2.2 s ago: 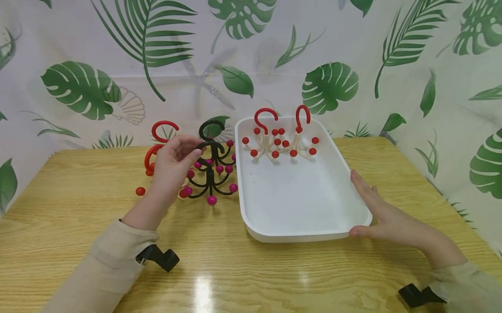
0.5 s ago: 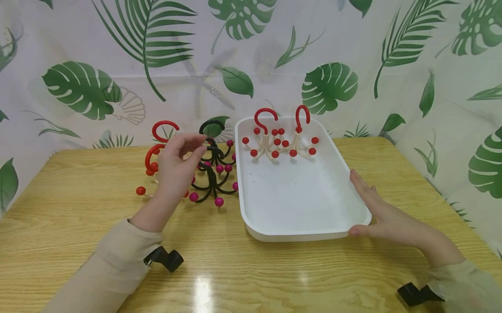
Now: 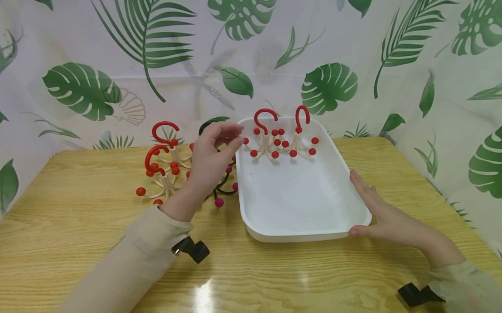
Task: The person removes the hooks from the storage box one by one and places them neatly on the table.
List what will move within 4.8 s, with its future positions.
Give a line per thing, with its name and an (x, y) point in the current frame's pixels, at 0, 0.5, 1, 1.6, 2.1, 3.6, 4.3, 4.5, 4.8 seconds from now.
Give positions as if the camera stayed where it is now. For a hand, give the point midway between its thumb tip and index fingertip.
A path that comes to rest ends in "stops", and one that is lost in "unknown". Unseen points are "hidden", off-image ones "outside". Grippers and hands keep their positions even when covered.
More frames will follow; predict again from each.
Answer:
cream multi-prong hook with red top and ball tips: (265, 139) (265, 139) (265, 139) (265, 139) (266, 139) (276, 135) (271, 162) (258, 170) (232, 187)
left hand: (251, 135) (273, 116) (276, 111) (265, 117) (272, 123) (286, 118) (280, 138) (266, 147) (239, 163)

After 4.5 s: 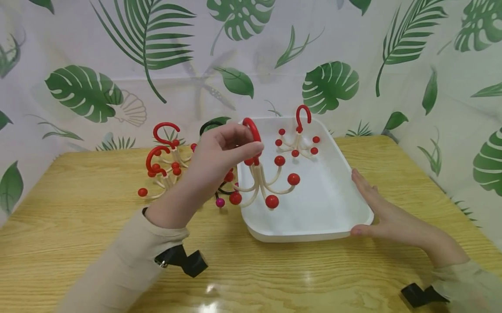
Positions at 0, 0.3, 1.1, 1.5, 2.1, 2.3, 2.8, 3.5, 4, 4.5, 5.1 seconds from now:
cream multi-prong hook with red top and ball tips: (257, 170) (232, 187) (176, 207) (168, 208) (161, 207) stops
left hand: (266, 147) (239, 163) (188, 187) (178, 189) (168, 188) (165, 188) (159, 192) (168, 166) (237, 158) (282, 150) (309, 136)

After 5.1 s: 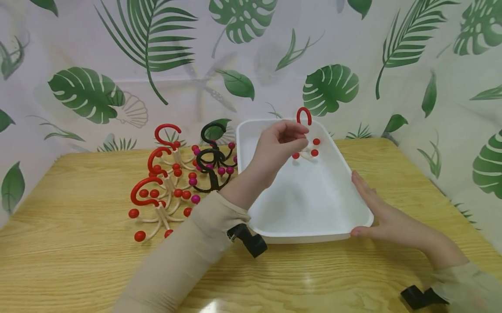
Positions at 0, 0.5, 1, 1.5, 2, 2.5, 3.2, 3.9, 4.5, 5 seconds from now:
cream multi-prong hook with red top and ball tips: (300, 138) (300, 138) (300, 138) (300, 138) (303, 137) (315, 149) (326, 143) (297, 192) (241, 214) (210, 207)
left hand: (309, 138) (316, 132) (314, 129) (317, 127) (322, 131) (325, 133) (341, 123) (302, 173) (231, 189) (211, 183)

